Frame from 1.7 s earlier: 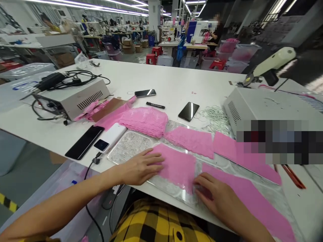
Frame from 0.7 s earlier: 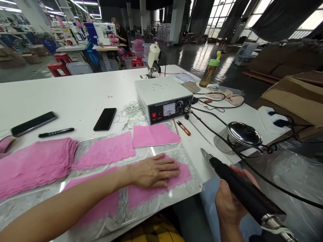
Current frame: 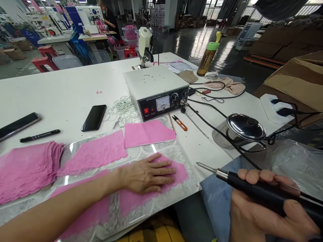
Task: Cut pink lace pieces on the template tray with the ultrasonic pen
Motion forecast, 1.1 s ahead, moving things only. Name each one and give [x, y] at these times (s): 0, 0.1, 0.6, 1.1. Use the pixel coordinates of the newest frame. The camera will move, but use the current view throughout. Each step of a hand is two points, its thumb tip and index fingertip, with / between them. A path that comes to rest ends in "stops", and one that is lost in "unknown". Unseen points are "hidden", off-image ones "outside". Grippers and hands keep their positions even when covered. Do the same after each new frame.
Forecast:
black ultrasonic cutting pen: [270, 200] [274, 201] [270, 197] [268, 193]

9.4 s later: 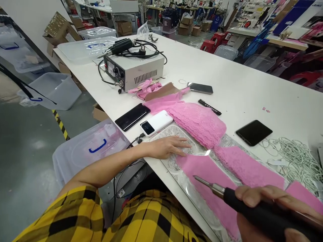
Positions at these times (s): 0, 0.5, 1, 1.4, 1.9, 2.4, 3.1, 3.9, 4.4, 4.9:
black ultrasonic cutting pen: hidden [235, 186] [232, 183] [236, 186] outside outside outside outside outside [299, 190]
left hand: [169, 150]/[187, 158] [170, 153]/[184, 163] [170, 153]/[184, 163] [170, 153]/[184, 163] [184, 165]/[195, 166] [186, 168]/[197, 168] [220, 211]/[232, 208] [217, 209]/[226, 203] [197, 181]/[207, 174] [179, 170]/[188, 165]

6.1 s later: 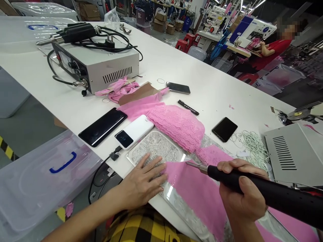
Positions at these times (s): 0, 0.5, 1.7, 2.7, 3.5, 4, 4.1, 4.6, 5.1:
black ultrasonic cutting pen: [255, 188] [243, 188] [223, 182] outside [300, 221] outside outside outside outside
left hand: [160, 186]/[169, 177] [160, 190]/[168, 179] [159, 194]/[165, 183] [171, 187]/[183, 187] [178, 195]/[187, 189] [177, 193]/[188, 189] [177, 193]/[189, 190] [177, 192]/[191, 190] [179, 194]/[192, 194]
right hand: [239, 177]/[241, 173] [230, 177]/[231, 171] [213, 174]/[212, 168] outside/[322, 223] [273, 200]/[279, 194] [289, 204]/[293, 198] [305, 216]/[308, 209] [301, 219]/[304, 213] outside

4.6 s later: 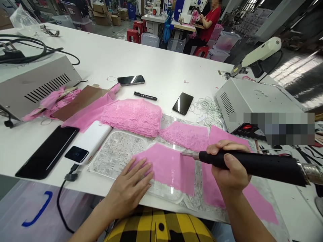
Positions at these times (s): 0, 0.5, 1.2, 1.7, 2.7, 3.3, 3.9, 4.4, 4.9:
black ultrasonic cutting pen: [246, 163] [274, 180] [273, 186] [279, 193] [314, 195] [290, 177] [292, 177] [293, 188] [301, 197]
left hand: [147, 181]/[157, 173] [148, 182]/[158, 176] [154, 190]/[163, 183] [154, 191]/[163, 183] [192, 206]/[199, 197] [219, 214]/[218, 201] [218, 215]/[218, 202] [220, 226]/[215, 210] [220, 230]/[216, 214]
right hand: [224, 155]/[224, 150] [260, 172]/[257, 163] [258, 179]/[255, 170] [270, 187]/[263, 178] [298, 185]/[293, 176] [267, 167]/[268, 160] [266, 167]/[267, 162] [277, 181]/[271, 174] [287, 192]/[277, 181]

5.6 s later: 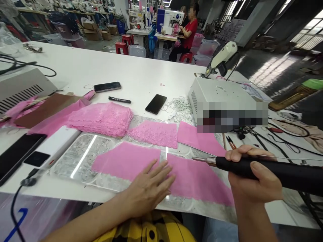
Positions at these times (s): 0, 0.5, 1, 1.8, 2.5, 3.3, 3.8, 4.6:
black ultrasonic cutting pen: [263, 170] [254, 171] [250, 169] [276, 181] [294, 186] [316, 204] outside outside
left hand: [171, 191]/[176, 178] [175, 182]/[176, 166] [174, 182]/[176, 165] [172, 180]/[176, 165] [172, 178]/[175, 164] [173, 178]/[175, 164] [169, 176]/[175, 163] [169, 176]/[175, 163]
right hand: [249, 165]/[248, 156] [236, 164]/[235, 156] [231, 162]/[230, 158] [255, 173]/[255, 166] [269, 174]/[269, 168] [285, 187]/[286, 182] [317, 212]/[319, 203] outside

